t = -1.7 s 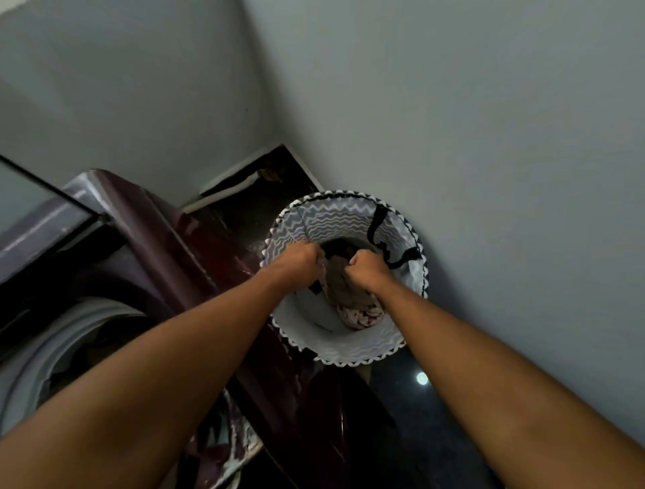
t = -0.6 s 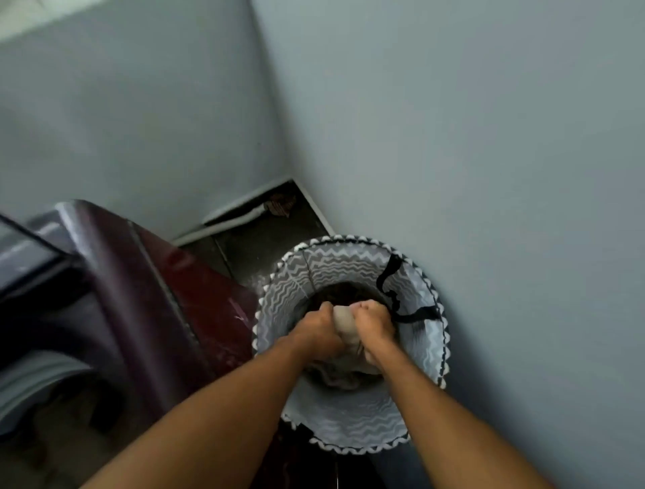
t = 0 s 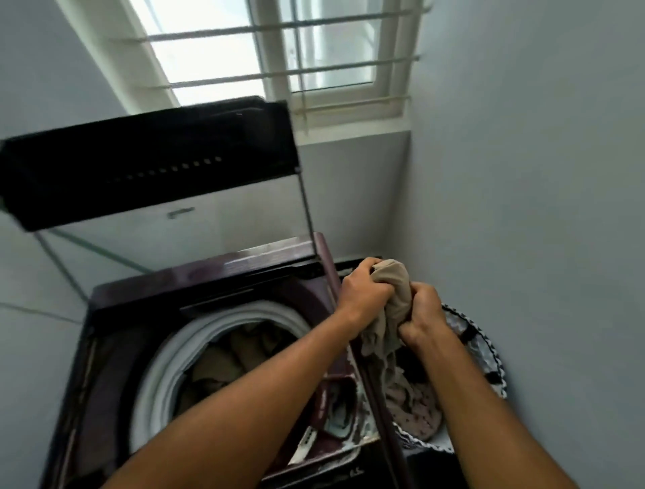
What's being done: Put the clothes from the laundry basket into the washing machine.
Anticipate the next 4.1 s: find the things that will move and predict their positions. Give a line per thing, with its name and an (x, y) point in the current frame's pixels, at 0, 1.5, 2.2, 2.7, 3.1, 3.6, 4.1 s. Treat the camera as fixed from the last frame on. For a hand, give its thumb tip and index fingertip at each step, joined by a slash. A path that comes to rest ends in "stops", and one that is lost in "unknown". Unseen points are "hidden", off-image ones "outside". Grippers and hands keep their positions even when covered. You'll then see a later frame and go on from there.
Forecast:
beige garment: (388, 318) (194, 412) (214, 372) (203, 386) (224, 404) stops
left hand: (387, 290)/(390, 269) (220, 381)/(228, 344) (242, 401)/(254, 369) (238, 390)/(250, 368) (244, 367)/(252, 353) (350, 313)/(363, 304) (409, 349)/(413, 346)
right hand: (398, 290)/(382, 285) (259, 341)/(270, 326) (249, 379)/(276, 358) (259, 371)/(262, 345) (266, 344)/(276, 341) (384, 304)/(384, 300) (436, 362)/(436, 362)

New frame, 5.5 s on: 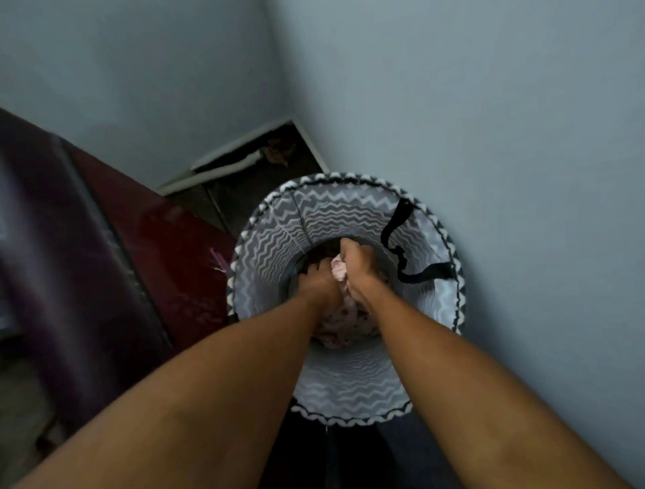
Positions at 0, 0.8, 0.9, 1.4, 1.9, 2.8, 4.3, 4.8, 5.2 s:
pink striped patterned garment: (345, 308) (116, 269) outside outside (37, 360) outside outside outside outside
right hand: (337, 248)/(346, 252) (95, 256)/(77, 286) outside unknown

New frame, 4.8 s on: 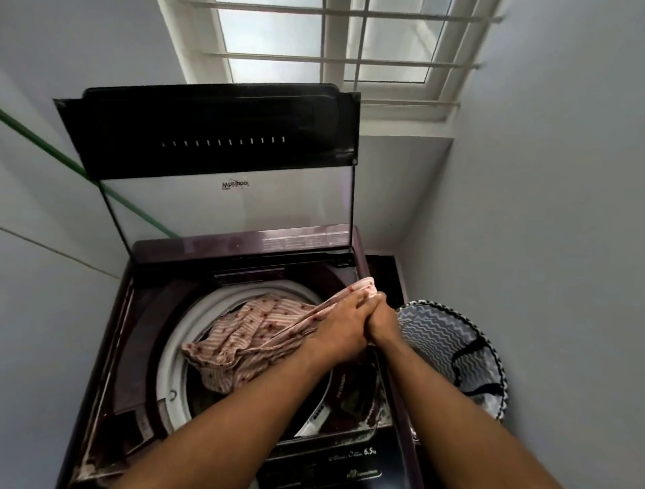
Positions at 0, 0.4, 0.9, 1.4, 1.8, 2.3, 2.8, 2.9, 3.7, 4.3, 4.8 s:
pink striped patterned garment: (267, 333) (267, 332) (251, 334) (259, 341) (262, 344) (261, 343) (263, 337) (264, 339) (235, 336) stops
left hand: (366, 335)/(379, 293) (367, 336)/(373, 290) (305, 332)/(302, 302) (231, 342)/(235, 322) (251, 366)/(254, 340) (249, 364)/(252, 338) (250, 353)/(256, 332) (256, 338)/(260, 328) (388, 301)/(398, 296) (421, 347)/(418, 334) (393, 357)/(389, 347)
right hand: (368, 298)/(367, 306) (372, 295)/(366, 310) (301, 310)/(303, 286) (250, 335)/(243, 306) (270, 357)/(258, 325) (270, 350)/(260, 323) (257, 356)/(261, 313) (257, 348)/(263, 307) (403, 303)/(403, 298) (440, 358)/(437, 355) (406, 368)/(405, 372)

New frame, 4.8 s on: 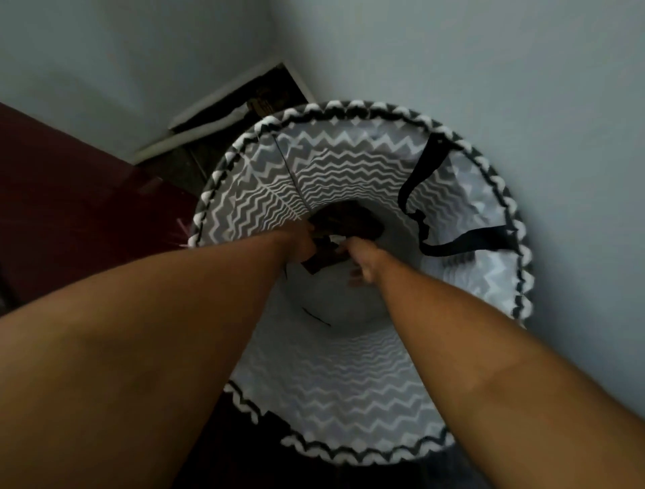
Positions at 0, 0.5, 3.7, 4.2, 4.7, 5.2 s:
left hand: (312, 244)/(305, 227) (318, 232)/(315, 205) unknown
right hand: (339, 249)/(345, 249) (342, 225)/(352, 224) unknown

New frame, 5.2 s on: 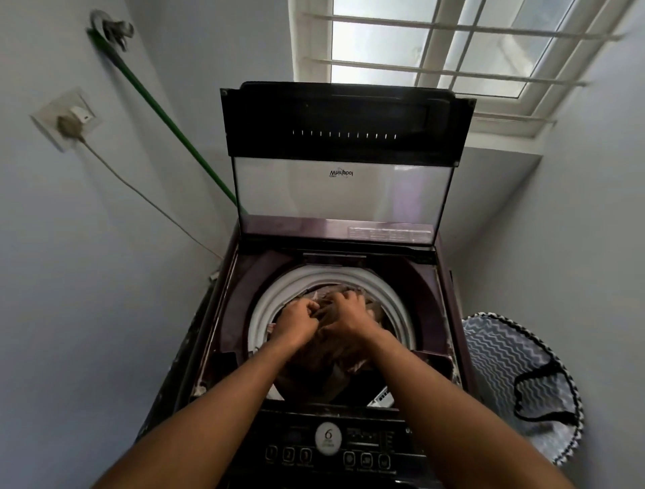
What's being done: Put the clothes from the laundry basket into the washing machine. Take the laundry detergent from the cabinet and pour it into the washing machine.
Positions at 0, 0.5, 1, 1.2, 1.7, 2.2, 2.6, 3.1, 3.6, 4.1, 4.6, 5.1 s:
left hand: (316, 320)/(319, 311) (323, 344)/(331, 327) (323, 336)/(329, 315) (323, 338)/(328, 317) (321, 293)/(329, 285) (321, 293)/(328, 282) (308, 227)/(308, 211) (115, 37)/outside unknown
right hand: (322, 328)/(332, 297) (328, 339)/(333, 318) (333, 327)/(335, 309) (330, 334)/(332, 311) (337, 302)/(338, 293) (331, 298)/(333, 297) (323, 231)/(327, 224) (214, 52)/(220, 20) unknown

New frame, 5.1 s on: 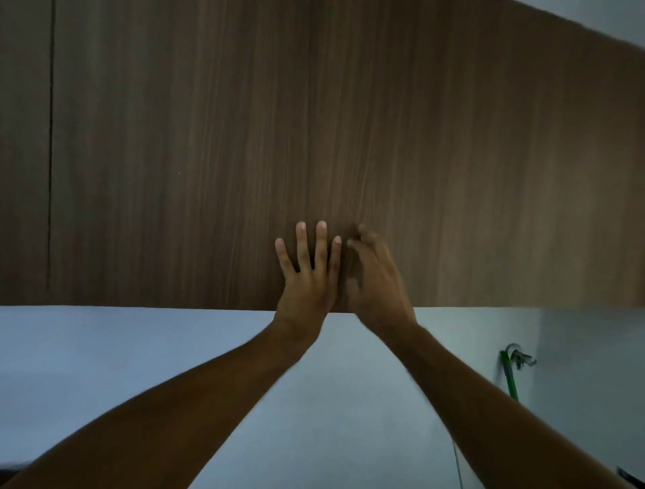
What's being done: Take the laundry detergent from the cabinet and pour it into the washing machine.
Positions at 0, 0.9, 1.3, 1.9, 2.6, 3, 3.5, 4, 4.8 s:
wooden cabinet door: (212, 156) (207, 106) (184, 103) outside hidden hidden hidden hidden hidden
colorful detergent packet: hidden hidden hidden hidden hidden hidden hidden outside (128, 214)
left hand: (329, 289)/(329, 234) (380, 171)/(352, 113) (405, 127)/outside unknown
right hand: (339, 273)/(350, 234) (366, 187)/(364, 212) (355, 188)/(348, 191) unknown

